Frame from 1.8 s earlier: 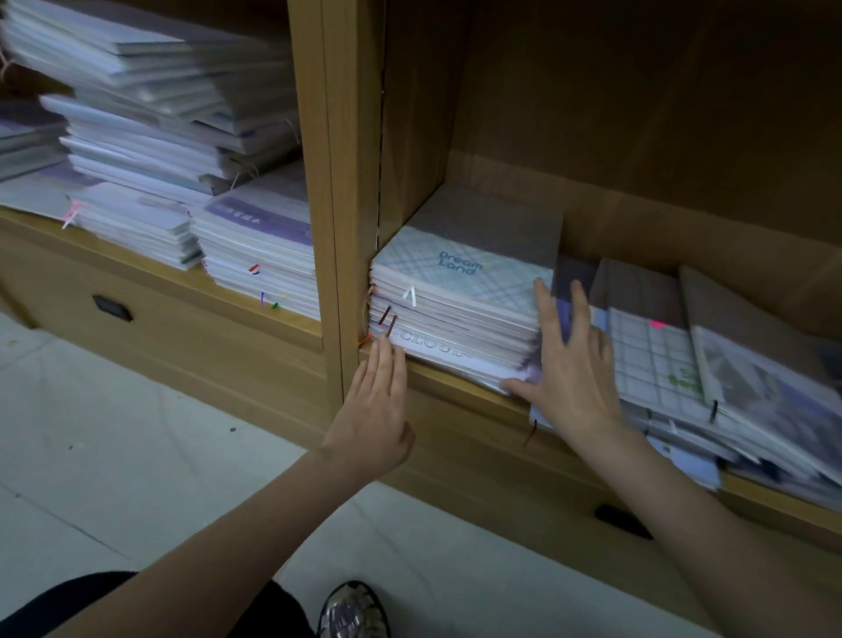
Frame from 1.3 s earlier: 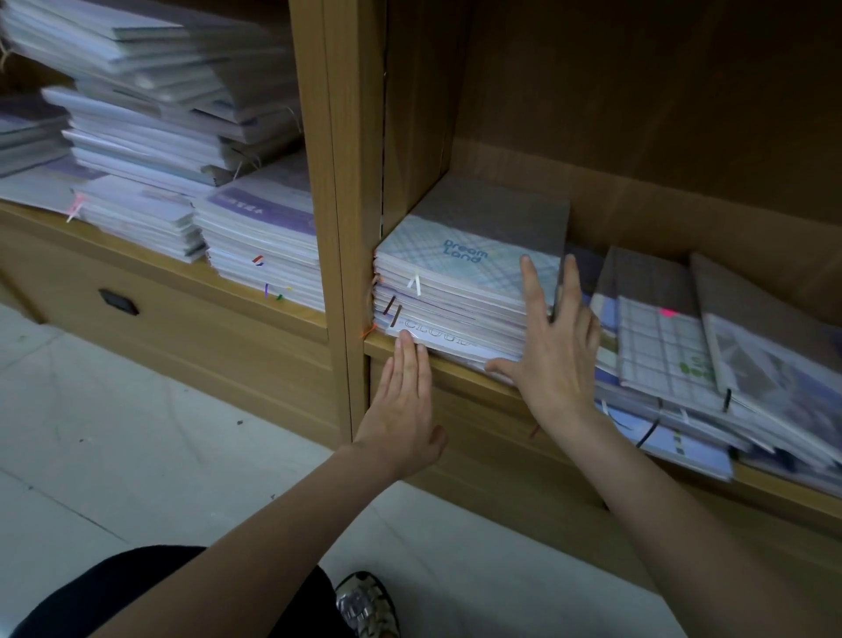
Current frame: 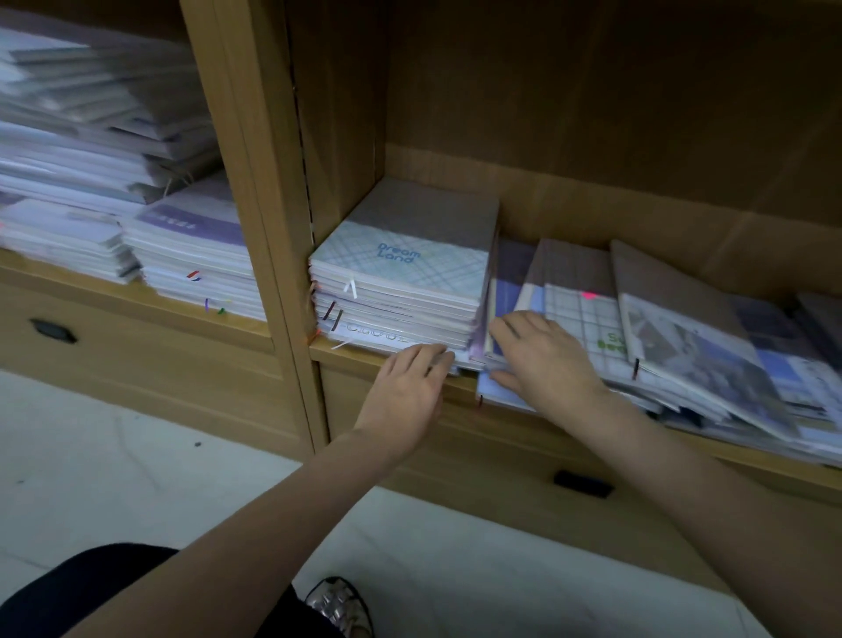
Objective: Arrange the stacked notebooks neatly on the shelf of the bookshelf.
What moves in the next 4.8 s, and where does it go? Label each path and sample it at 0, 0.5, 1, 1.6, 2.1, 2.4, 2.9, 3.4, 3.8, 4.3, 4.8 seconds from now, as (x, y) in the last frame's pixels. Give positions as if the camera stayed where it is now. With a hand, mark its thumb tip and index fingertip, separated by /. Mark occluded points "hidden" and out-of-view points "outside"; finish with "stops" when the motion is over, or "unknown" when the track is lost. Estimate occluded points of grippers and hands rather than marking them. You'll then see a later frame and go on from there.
stack of notebooks with blue plaid Dream Land cover: (405, 267) (405, 268) (405, 269) (408, 280) (395, 294) (396, 292) (421, 294) stops
fanned pile of purple and grid-patterned notebooks: (568, 316) (590, 326) stops
left hand: (425, 415)/(442, 368) (407, 413)/(437, 362) (338, 339)/(327, 350) (366, 353)/(368, 353) (328, 363)/(294, 328) (341, 375)/(308, 325) (348, 371)/(324, 318) (344, 363)/(339, 332) (338, 381)/(325, 359) (337, 357)/(320, 319) (334, 357)/(324, 325)
right hand: (505, 402)/(502, 348) (563, 388)/(551, 361) (460, 354)/(479, 343) (462, 380)/(483, 343) (435, 374)/(462, 340) (442, 374)/(466, 342) (483, 362)/(496, 339) (463, 383)/(500, 335) (476, 387)/(498, 342) (485, 409)/(478, 387) (502, 402)/(490, 388)

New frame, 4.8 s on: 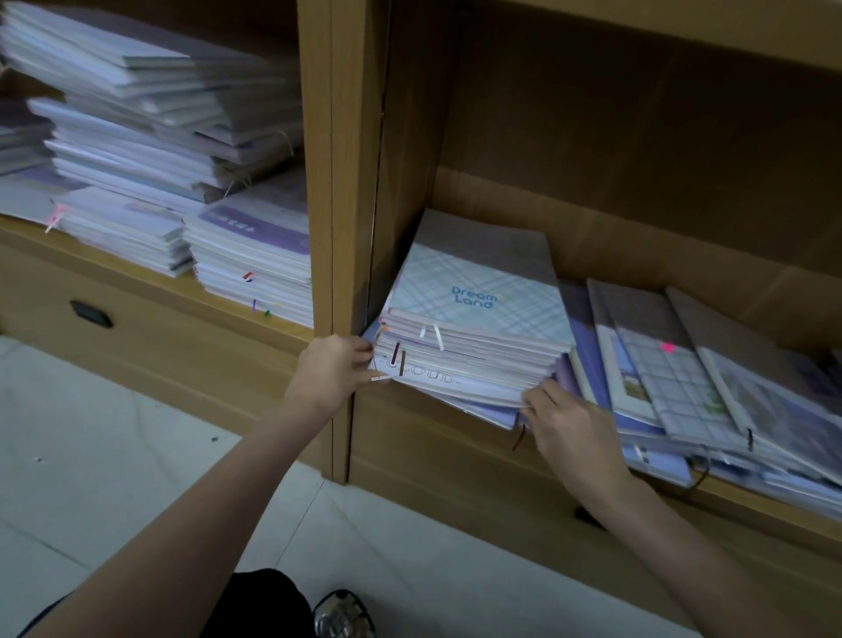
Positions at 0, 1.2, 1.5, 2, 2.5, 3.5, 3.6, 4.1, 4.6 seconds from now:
left hand: (379, 370)/(369, 338) (359, 362)/(355, 359) (361, 371)/(355, 355) (378, 382)/(395, 331) (385, 386)/(385, 341) (382, 382)/(377, 349) (380, 386)/(379, 352) (396, 321)/(381, 336) (400, 307)/(386, 293)
right hand: (541, 431)/(533, 417) (530, 416)/(525, 417) (505, 447)/(497, 439) (500, 379)/(534, 352) (486, 422)/(530, 368) (494, 417)/(525, 378) (497, 420)/(524, 383) (539, 353)/(519, 363) (514, 338)/(505, 367)

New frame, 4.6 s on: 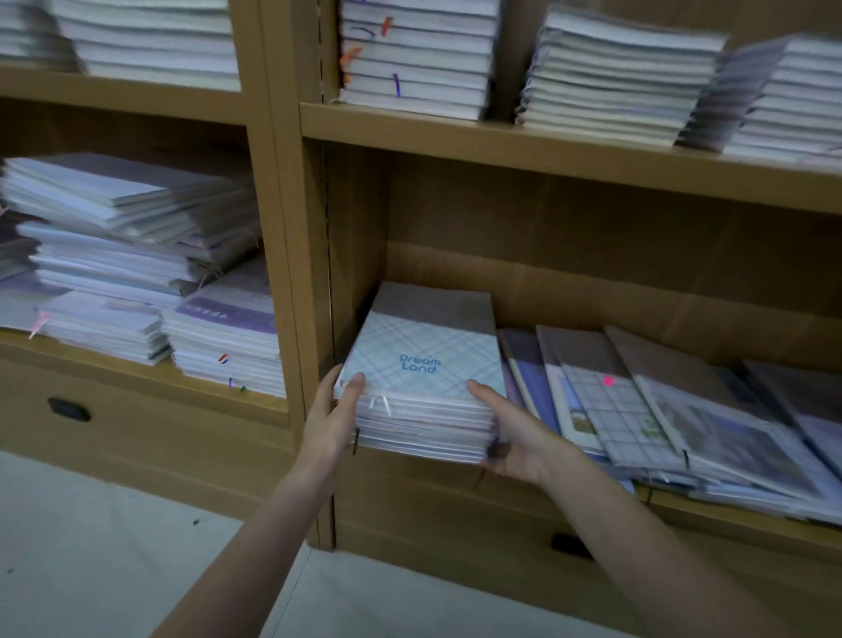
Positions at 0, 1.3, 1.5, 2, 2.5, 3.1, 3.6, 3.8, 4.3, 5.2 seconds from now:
stack of notebooks with blue plaid Dream Land cover: (424, 372) (427, 361) (425, 361) (427, 361) (416, 357) (420, 357) (430, 368) (423, 349) (410, 353) (408, 350)
left hand: (358, 372)/(347, 360) (349, 354)/(353, 350) (326, 397)/(339, 389) (389, 451)/(367, 401) (389, 468)/(371, 408) (378, 409)/(358, 363) (378, 431)/(371, 384) (369, 392)/(361, 349) (372, 425)/(371, 387) (382, 422)/(351, 384)
right hand: (458, 386)/(457, 412) (449, 377)/(453, 380) (449, 375)/(457, 386) (449, 432)/(495, 354) (458, 436)/(474, 350) (460, 440)/(485, 351) (446, 443)/(486, 371) (439, 398)/(477, 337) (428, 438)/(474, 349) (433, 431)/(472, 337)

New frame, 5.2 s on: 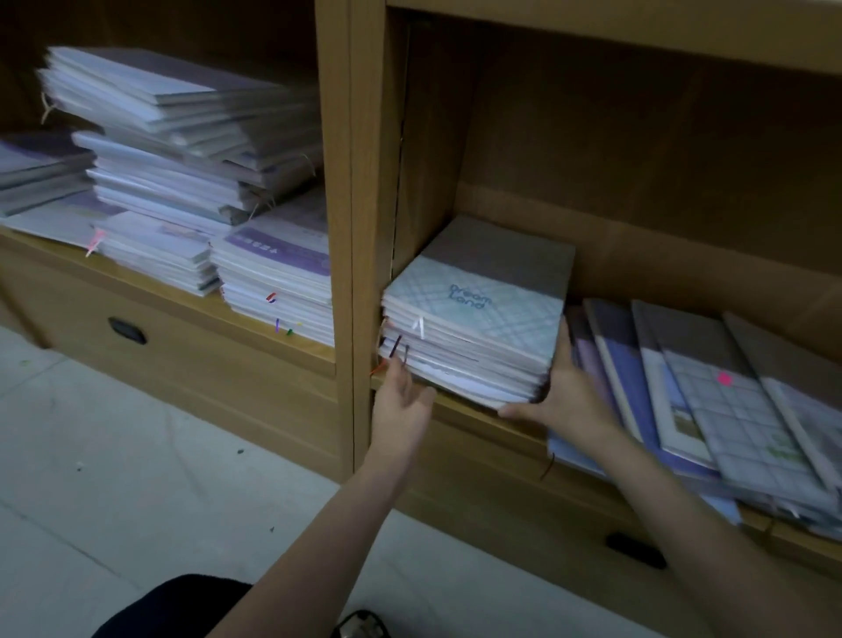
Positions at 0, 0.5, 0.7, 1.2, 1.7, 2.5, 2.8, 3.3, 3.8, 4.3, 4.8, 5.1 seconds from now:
left hand: (438, 389)/(406, 342) (465, 328)/(457, 339) (467, 294)/(466, 315) (469, 307)/(468, 330) (474, 313)/(450, 340) (427, 336)/(444, 350) (435, 336)/(438, 343) (475, 383)/(419, 328) (446, 369)/(402, 341) (462, 380)/(419, 351) (475, 398)/(440, 362) (464, 432)/(431, 362)
right hand: (495, 407)/(554, 304) (526, 396)/(525, 382) (570, 358)/(551, 371) (522, 307)/(524, 301) (538, 305)/(523, 309) (509, 399)/(533, 370) (507, 403)/(543, 352) (506, 360)/(537, 306) (539, 279)/(537, 283) (566, 354)/(543, 362) (529, 413)/(526, 383) (495, 399)/(519, 384)

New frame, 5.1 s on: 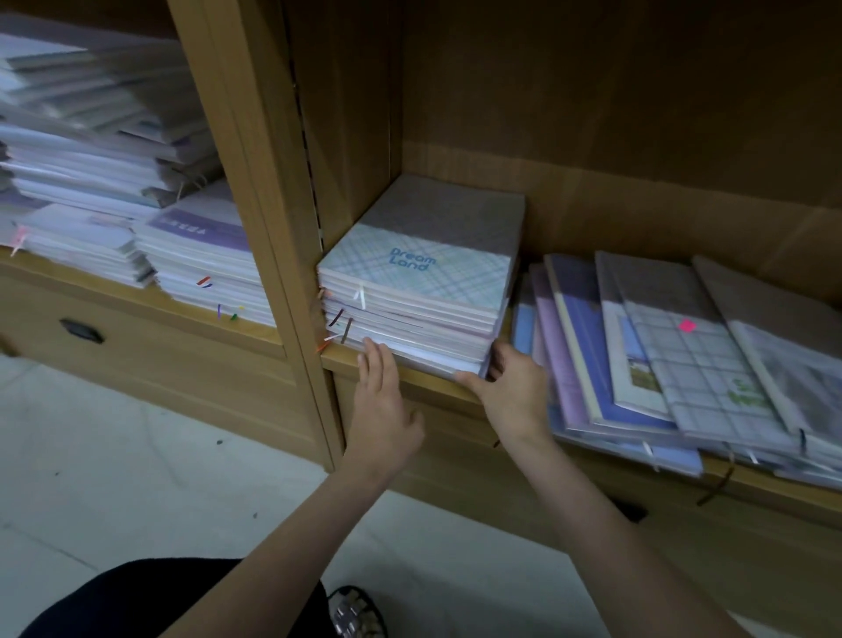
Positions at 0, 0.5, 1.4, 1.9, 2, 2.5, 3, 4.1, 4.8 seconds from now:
left hand: (418, 405)/(378, 336) (417, 386)/(383, 330) (446, 406)/(403, 338) (442, 410)/(404, 341) (438, 412)/(403, 341) (365, 366)/(346, 323) (421, 397)/(388, 347) (420, 410)/(393, 338) (412, 414)/(391, 339)
right hand: (448, 368)/(475, 351) (457, 366)/(481, 340) (454, 366)/(486, 330) (496, 372)/(479, 349) (497, 368)/(482, 344) (455, 371)/(481, 320) (470, 378)/(489, 329) (461, 366)/(480, 326) (459, 356)/(479, 341)

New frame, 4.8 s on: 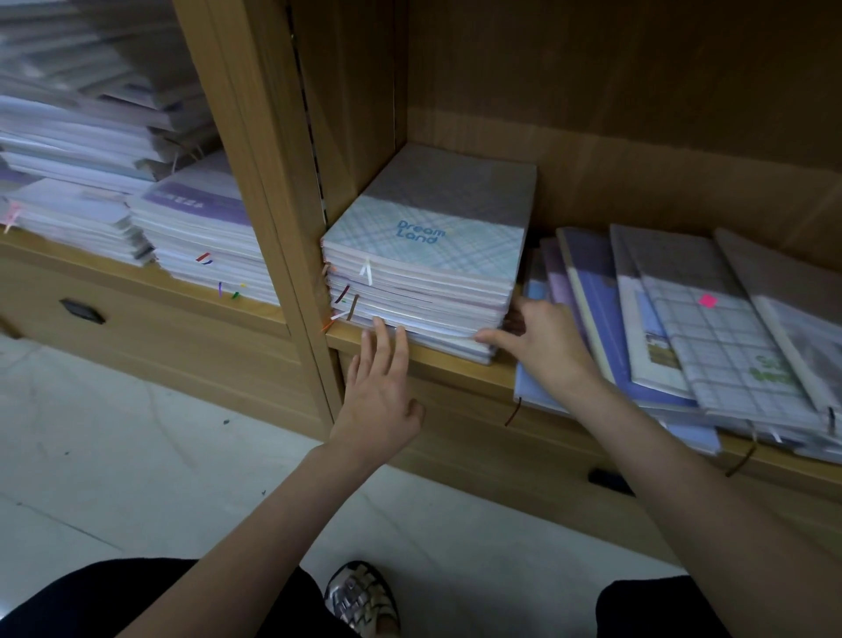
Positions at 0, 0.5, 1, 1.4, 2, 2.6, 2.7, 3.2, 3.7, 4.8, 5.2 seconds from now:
left hand: (420, 393)/(397, 317) (446, 388)/(434, 315) (445, 388)/(458, 318) (432, 392)/(460, 324) (423, 395)/(452, 326) (398, 397)/(400, 321) (398, 399)/(387, 324) (430, 403)/(412, 321) (433, 396)/(413, 315) (439, 362)/(439, 314) (424, 364)/(422, 323)
right hand: (468, 333)/(489, 319) (474, 355)/(492, 317) (502, 305)/(491, 279) (493, 234)/(481, 248) (484, 267)/(492, 254) (534, 256)/(519, 271) (526, 313)/(526, 298) (515, 362)/(488, 322) (502, 355)/(481, 319) (510, 349)/(495, 331) (521, 242)/(496, 265)

